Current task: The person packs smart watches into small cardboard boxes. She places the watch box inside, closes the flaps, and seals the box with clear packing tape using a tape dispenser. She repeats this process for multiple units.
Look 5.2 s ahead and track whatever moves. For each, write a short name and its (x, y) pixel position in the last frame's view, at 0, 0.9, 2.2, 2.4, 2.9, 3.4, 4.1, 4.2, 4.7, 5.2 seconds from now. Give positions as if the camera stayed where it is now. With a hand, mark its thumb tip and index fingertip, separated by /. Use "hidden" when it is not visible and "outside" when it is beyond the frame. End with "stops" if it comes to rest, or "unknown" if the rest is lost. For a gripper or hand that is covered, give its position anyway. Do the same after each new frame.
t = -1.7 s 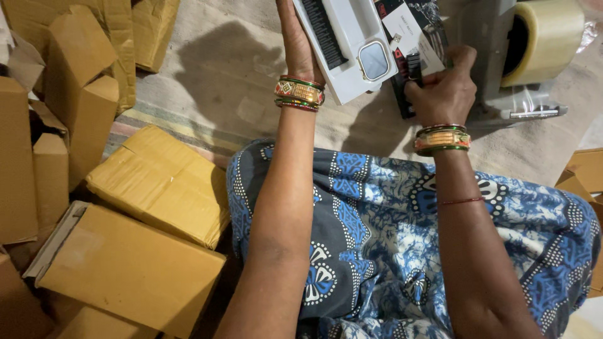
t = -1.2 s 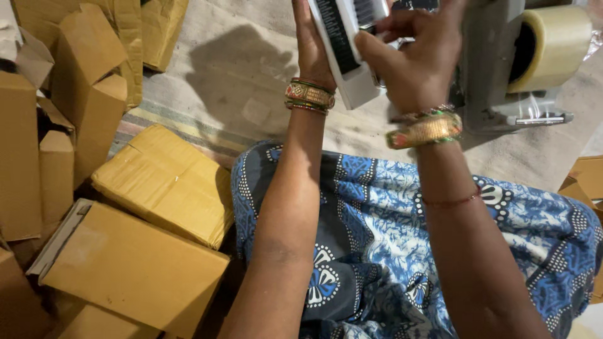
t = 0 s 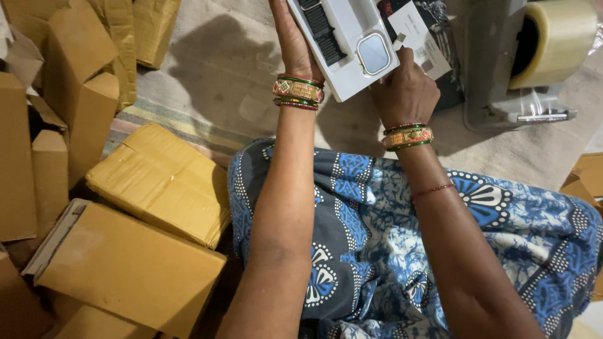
white tray with smart watch: (345, 45) (343, 47) (343, 46) (336, 50) (348, 45) (349, 46) (341, 77) (340, 78) hidden hidden
black Ultra smart watch box (lid): (433, 47) (433, 47) (433, 47) (433, 47) (417, 44) (430, 38) (350, 36) (350, 36) (375, 41) (407, 65)
white paper leaflet: (419, 40) hidden (376, 25) (343, 24) (347, 24) (349, 25) hidden hidden hidden hidden
white charging cable: (399, 43) (357, 21) (355, 28) (359, 25) (368, 15) (369, 18) hidden hidden hidden hidden
left hand: outside outside outside (279, 1)/outside outside (278, 1)/outside outside outside outside (386, 35)/(387, 44)
right hand: (379, 70)/(398, 60) outside (385, 4)/(391, 4) (360, 5)/(362, 9) (397, 84)/(449, 20) (425, 47)/(444, 10) (335, 63)/(362, 4) (340, 67)/(363, 2) (369, 105)/(416, 38) (437, 103)/(440, 89)

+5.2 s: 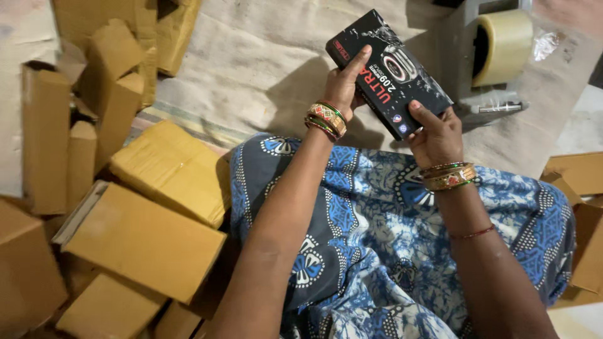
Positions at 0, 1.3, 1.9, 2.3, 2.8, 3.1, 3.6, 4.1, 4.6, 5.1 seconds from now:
black Ultra smart watch box (lid): (388, 73) (458, 66) (550, 59) (455, 61) (381, 88) (379, 83) (383, 91) (379, 87) (371, 92) (391, 90)
small brown cardboard box: hidden hidden (380, 90) (359, 86) (378, 79) (387, 87) (392, 90) (390, 86) (391, 95) (379, 82)
right hand: (414, 103)/(417, 93) (470, 99)/(483, 79) (548, 84)/(585, 58) (472, 102)/(508, 80) (406, 89)/(448, 62) (414, 86)/(437, 63) (427, 103)/(441, 78) (418, 101)/(422, 85) (384, 118)/(407, 100) (434, 88)/(457, 65)

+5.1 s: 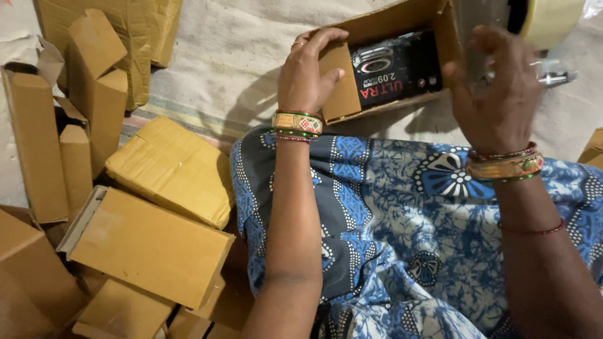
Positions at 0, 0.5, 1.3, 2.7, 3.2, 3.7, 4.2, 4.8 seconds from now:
small brown cardboard box: (386, 64) (387, 73) (393, 74) (386, 60) (377, 57) (383, 56) stops
strip of clear packing tape: hidden hidden hidden hidden hidden (546, 72) (566, 91) (560, 97)
left hand: (340, 73)/(338, 36) (343, 73)/(343, 65) (355, 75)/(338, 62) (357, 74)/(361, 45) (383, 84)/(376, 50) (375, 92)/(381, 47) (371, 97)/(383, 42) (366, 80)/(366, 19)
right hand: (448, 65)/(475, 37) (420, 113)/(442, 66) (427, 87)/(467, 42) (425, 77)/(442, 34) (455, 92)/(477, 53) (550, 65)/(555, 70) (581, 95)/(575, 95) (555, 116)/(573, 122)

